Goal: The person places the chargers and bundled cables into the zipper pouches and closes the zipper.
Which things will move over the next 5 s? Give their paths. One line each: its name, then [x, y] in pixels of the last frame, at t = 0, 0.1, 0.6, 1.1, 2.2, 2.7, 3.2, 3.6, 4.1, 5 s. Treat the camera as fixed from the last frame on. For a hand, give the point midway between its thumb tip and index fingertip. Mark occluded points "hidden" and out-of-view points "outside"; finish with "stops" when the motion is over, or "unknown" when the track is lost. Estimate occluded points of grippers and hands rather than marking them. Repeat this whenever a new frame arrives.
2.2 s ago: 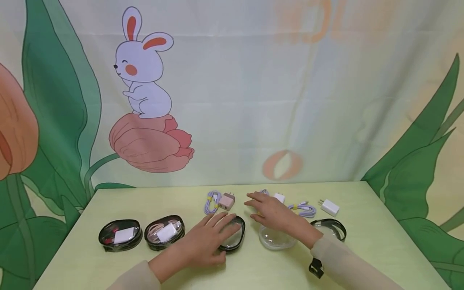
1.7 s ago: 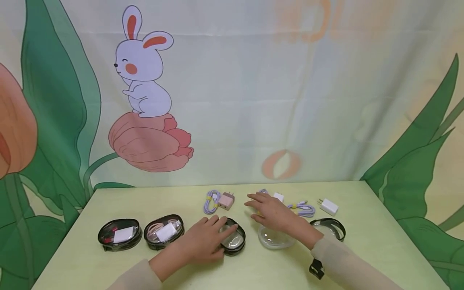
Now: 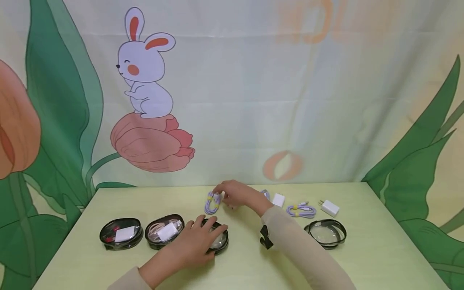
clear zipper pouch with black trim: [213, 236] [213, 236] [214, 238] [213, 236] [212, 233] [211, 231] [211, 228] stops
coiled purple cable with yellow tie: [212, 203] [213, 202] [214, 203] [211, 201] [213, 197] [217, 196] [218, 204] [226, 217] [225, 223] [221, 213]
left hand: [218, 229] [219, 227] [223, 230] [225, 224] [220, 223] [217, 219] [215, 213] stops
right hand: [215, 191] [212, 191] [209, 196] [208, 196] [213, 189] [216, 189] [218, 196] [219, 213] [221, 217] [214, 206]

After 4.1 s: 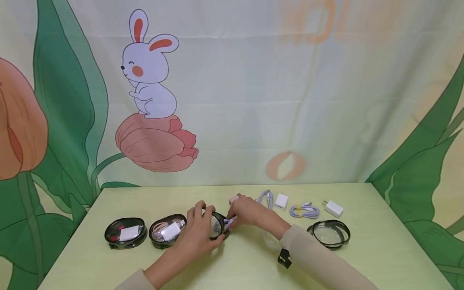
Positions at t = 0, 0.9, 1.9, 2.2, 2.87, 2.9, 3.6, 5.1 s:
coiled purple cable with yellow tie: [228, 222] [225, 213] hidden hidden hidden hidden [228, 226] [225, 227]
right hand: [224, 217] [217, 206] [217, 214] [219, 213] [223, 214] [223, 214] [221, 215] [230, 193]

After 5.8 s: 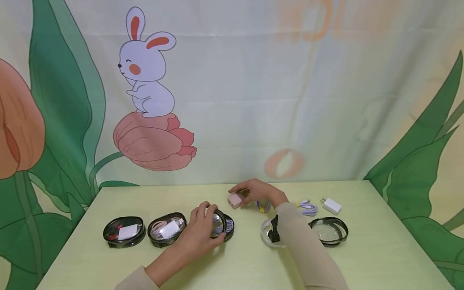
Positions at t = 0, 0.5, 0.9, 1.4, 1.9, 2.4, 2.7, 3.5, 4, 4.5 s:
pink charger: [235, 200] [235, 198] [235, 198] [234, 197] [232, 195] [229, 197] [227, 203] [224, 215] [220, 220] [219, 222]
right hand: [230, 193] [230, 192] [230, 192] [229, 192] [227, 191] [224, 192] [222, 197] [217, 209] [214, 212] [219, 209]

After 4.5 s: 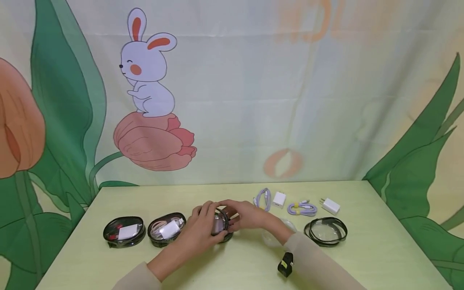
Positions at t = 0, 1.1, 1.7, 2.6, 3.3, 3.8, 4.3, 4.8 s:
left hand: [219, 209] [223, 218] [219, 218] [219, 214] stops
right hand: [218, 209] [224, 205] [230, 212] [227, 215] [229, 213] [227, 216] stops

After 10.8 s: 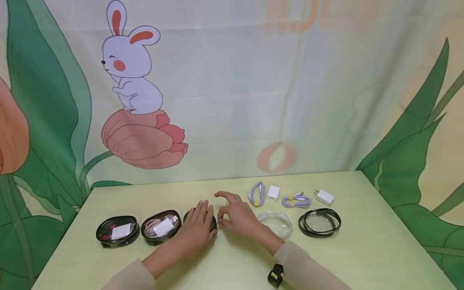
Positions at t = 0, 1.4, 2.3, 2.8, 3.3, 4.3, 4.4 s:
clear zipper pouch with white trim: [275, 226] [275, 226] [275, 226] [275, 226] [274, 227] [266, 231] [266, 231]
left hand: [212, 210] [207, 214] [229, 214] [256, 221] [256, 222] [263, 225] [263, 223]
right hand: [216, 214] [221, 205] [252, 192] [256, 190] stops

